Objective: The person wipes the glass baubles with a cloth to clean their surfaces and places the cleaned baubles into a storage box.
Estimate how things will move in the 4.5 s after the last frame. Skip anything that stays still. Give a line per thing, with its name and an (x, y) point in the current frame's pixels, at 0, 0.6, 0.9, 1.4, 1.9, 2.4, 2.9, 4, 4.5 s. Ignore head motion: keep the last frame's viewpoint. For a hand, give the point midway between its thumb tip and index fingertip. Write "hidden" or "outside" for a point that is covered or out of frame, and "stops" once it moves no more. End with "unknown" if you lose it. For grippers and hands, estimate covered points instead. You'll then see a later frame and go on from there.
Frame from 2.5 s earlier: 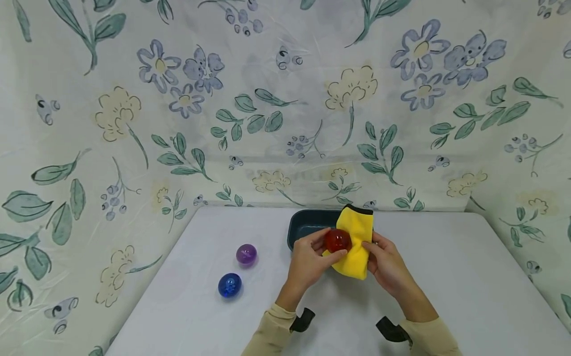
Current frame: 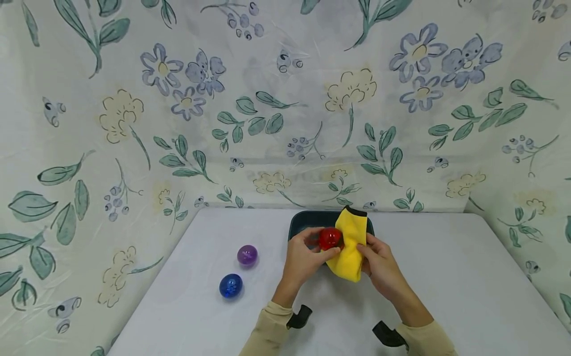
red glass bauble: (330, 239) (339, 244) (340, 245) (341, 248) (331, 243) (325, 235) (325, 235) (341, 241) (344, 246)
left hand: (316, 236) (325, 241) (326, 242) (327, 244) (318, 238) (312, 232) (313, 231) (327, 239) (329, 243)

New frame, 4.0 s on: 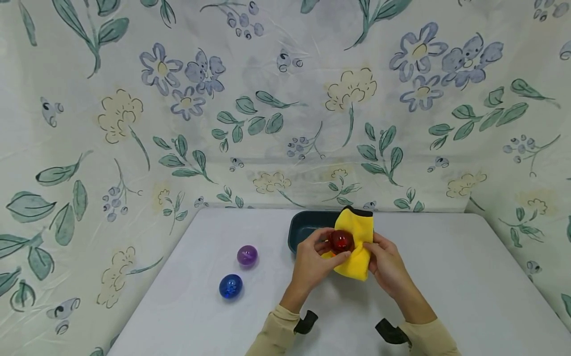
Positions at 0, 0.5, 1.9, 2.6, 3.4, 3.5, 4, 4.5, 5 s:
red glass bauble: (342, 241) (344, 246) (328, 241) (327, 236) (339, 244) (340, 246) (339, 249) (329, 244) (323, 239)
yellow cleaning cloth: (358, 243) (358, 242) (351, 241) (349, 244) (355, 242) (356, 241) (355, 240) (350, 241) (346, 244)
left hand: (327, 239) (329, 244) (316, 238) (314, 234) (326, 241) (326, 242) (324, 244) (318, 241) (311, 236)
right hand: (347, 234) (349, 233) (341, 234) (337, 238) (344, 234) (344, 233) (342, 234) (337, 237) (334, 238)

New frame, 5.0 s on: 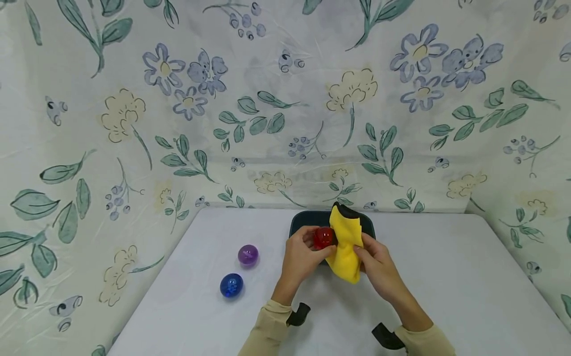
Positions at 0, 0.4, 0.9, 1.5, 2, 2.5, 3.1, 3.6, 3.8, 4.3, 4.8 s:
red glass bauble: (324, 238) (328, 237) (336, 243) (343, 248) (340, 250) (336, 250) (326, 241) (324, 238) (326, 238) (337, 243) (341, 246)
left hand: (312, 235) (315, 235) (324, 241) (329, 247) (325, 249) (323, 246) (314, 238) (312, 236) (314, 235) (323, 241) (328, 242)

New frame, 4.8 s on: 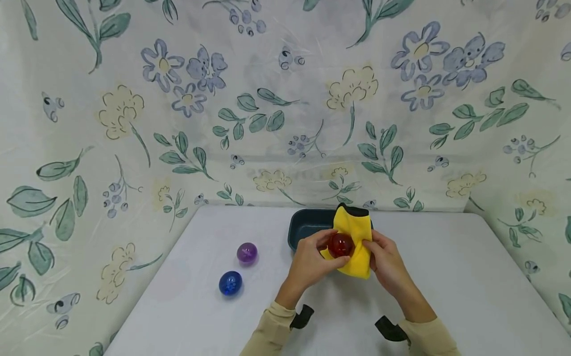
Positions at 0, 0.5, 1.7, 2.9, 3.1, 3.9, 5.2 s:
red glass bauble: (341, 245) (341, 248) (328, 241) (335, 242) (337, 244) (337, 247) (338, 252)
left hand: (328, 241) (328, 245) (314, 237) (322, 238) (323, 240) (323, 243) (326, 249)

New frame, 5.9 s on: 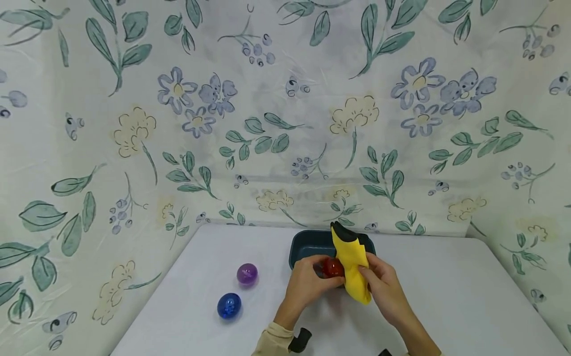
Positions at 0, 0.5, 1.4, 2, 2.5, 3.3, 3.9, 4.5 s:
red glass bauble: (333, 268) (327, 262) (328, 257) (337, 261) (343, 268) (333, 273) (327, 264) (335, 261)
left hand: (323, 265) (317, 258) (315, 250) (326, 256) (331, 264) (323, 270) (317, 261) (324, 258)

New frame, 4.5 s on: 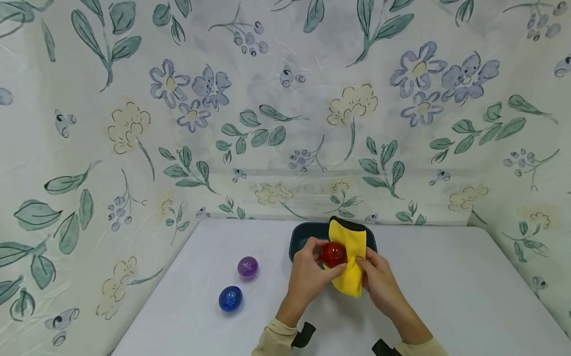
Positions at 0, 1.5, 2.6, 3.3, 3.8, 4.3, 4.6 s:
red glass bauble: (334, 254) (331, 262) (329, 256) (340, 261) (342, 264) (333, 259) (329, 255)

